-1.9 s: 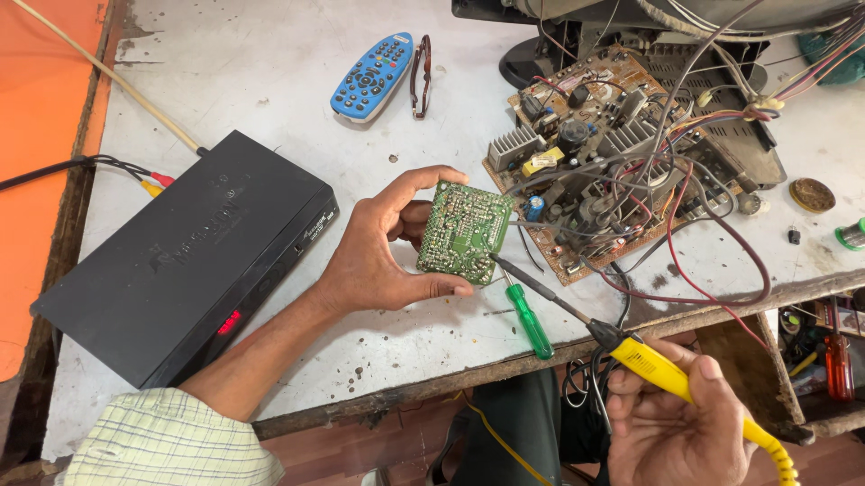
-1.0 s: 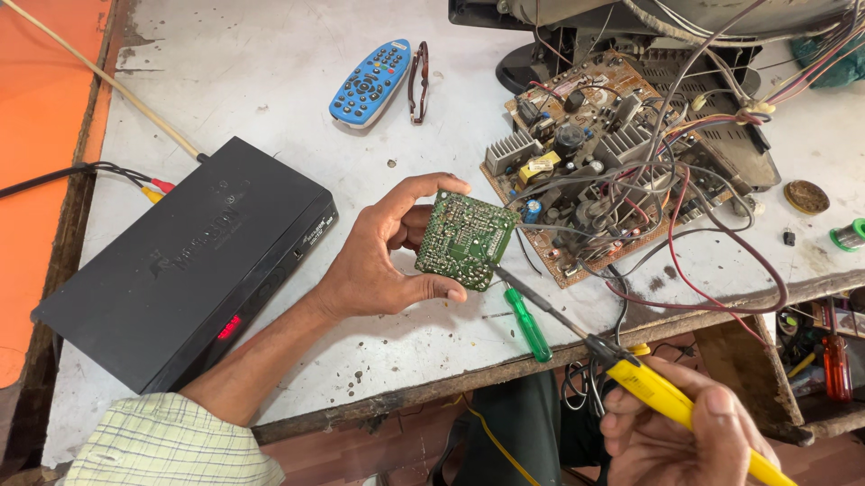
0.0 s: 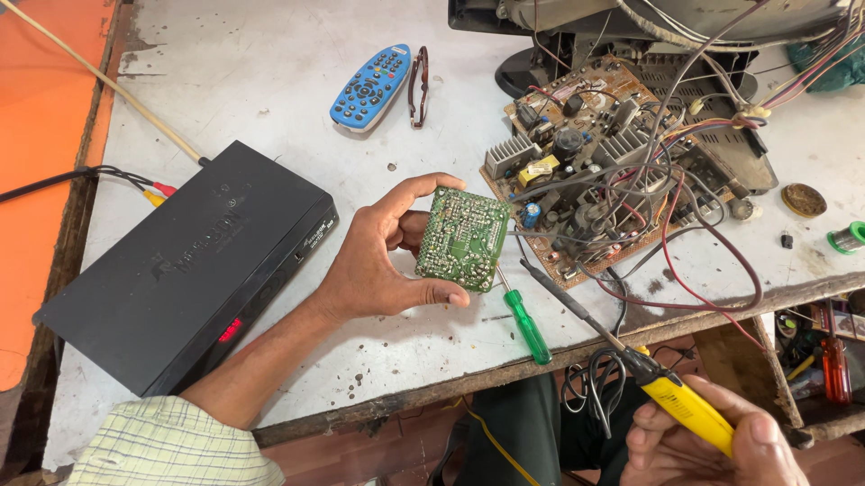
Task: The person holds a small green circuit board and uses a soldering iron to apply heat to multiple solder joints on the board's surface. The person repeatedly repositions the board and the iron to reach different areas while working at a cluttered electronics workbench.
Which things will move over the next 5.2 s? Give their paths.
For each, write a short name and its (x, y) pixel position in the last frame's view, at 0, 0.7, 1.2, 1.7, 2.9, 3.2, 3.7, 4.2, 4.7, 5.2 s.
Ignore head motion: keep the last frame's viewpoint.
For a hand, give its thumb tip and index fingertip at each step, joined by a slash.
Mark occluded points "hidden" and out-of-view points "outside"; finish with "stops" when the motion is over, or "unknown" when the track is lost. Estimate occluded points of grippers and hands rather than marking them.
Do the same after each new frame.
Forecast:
small green circuit board: (462, 239) (459, 239) (445, 208) (429, 218) (437, 253) (432, 253) (421, 259) (421, 266) (418, 264) (418, 273)
yellow soldering iron: (646, 373) (646, 374) (651, 386) (591, 415) (599, 409) (592, 410) (567, 435) (527, 464) (495, 466) (488, 465)
left hand: (468, 303)/(461, 189) (469, 297)/(456, 186) (451, 253)/(435, 146) (400, 231)/(456, 180) (437, 277)/(440, 174) (433, 270)/(438, 183) (439, 270)/(415, 208) (438, 355)/(401, 215) (431, 341)/(397, 218) (438, 365)/(396, 226)
right hand: (768, 419)/(689, 381) (766, 425)/(690, 383) (767, 426)/(686, 391) (709, 443)/(650, 404) (714, 465)/(652, 423) (704, 465)/(641, 423) (629, 450)/(592, 448) (585, 458)/(570, 455) (567, 467)/(548, 460) (559, 470)/(534, 462)

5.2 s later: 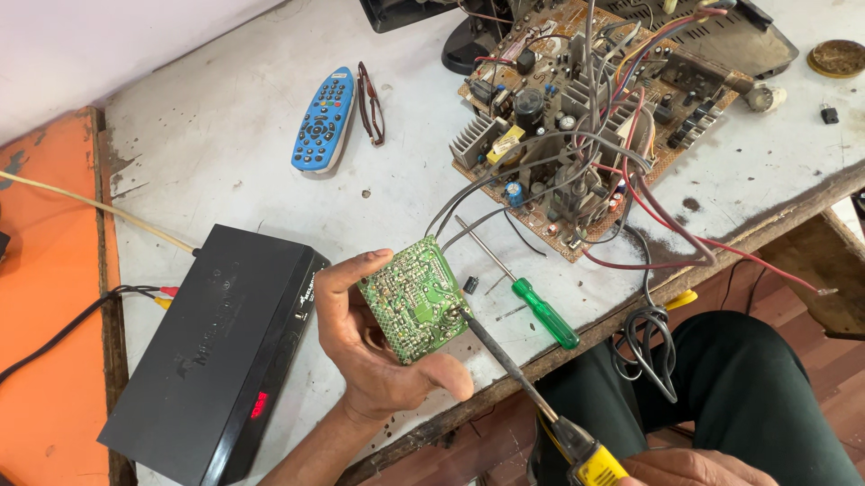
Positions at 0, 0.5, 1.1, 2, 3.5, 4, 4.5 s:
small green circuit board: (414, 300) (417, 305) (422, 297) (415, 295) (440, 284) (502, 319) (502, 319)
yellow soldering iron: (577, 444) (568, 447) (537, 445) (536, 442) (598, 400) outside outside
left hand: (455, 390)/(382, 258) (461, 399)/(380, 265) (449, 387)/(377, 257) (438, 380)/(376, 253) (458, 290)/(447, 226) (435, 277)/(430, 230) (424, 238)/(421, 211)
right hand: (653, 432)/(625, 429) (650, 438)/(619, 429) (590, 480)/(577, 458) (585, 477)/(569, 455) (647, 407)/(632, 410) outside (859, 85)/outside

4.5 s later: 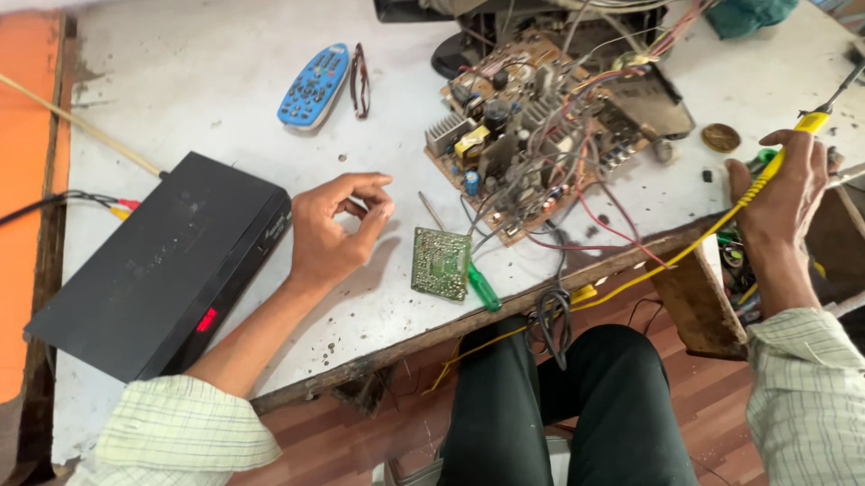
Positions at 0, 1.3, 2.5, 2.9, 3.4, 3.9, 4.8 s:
small green circuit board: (441, 263) (441, 263) (441, 263) (441, 263) (453, 271) (472, 262) (451, 262)
yellow soldering iron: (808, 126) (570, 404) (595, 383) (585, 404) (649, 445) outside hidden
green solder wire spool: (760, 163) (487, 458) (427, 408) (338, 261) (321, 263) stops
green-handled screwdriver: (473, 274) (473, 274) (473, 274) (473, 274) (473, 274) (510, 253) (492, 260)
left hand: (386, 206)/(388, 181) (499, 455)/(499, 408) (463, 390)/(445, 390) (365, 264)/(341, 248) (443, 305)/(470, 244) (454, 294)/(517, 225) (447, 309)/(482, 230)
right hand: (728, 155)/(768, 131) (542, 485)/(528, 428) (538, 446)/(556, 434) (615, 420)/(563, 414) (672, 426)/(663, 423) outside outside

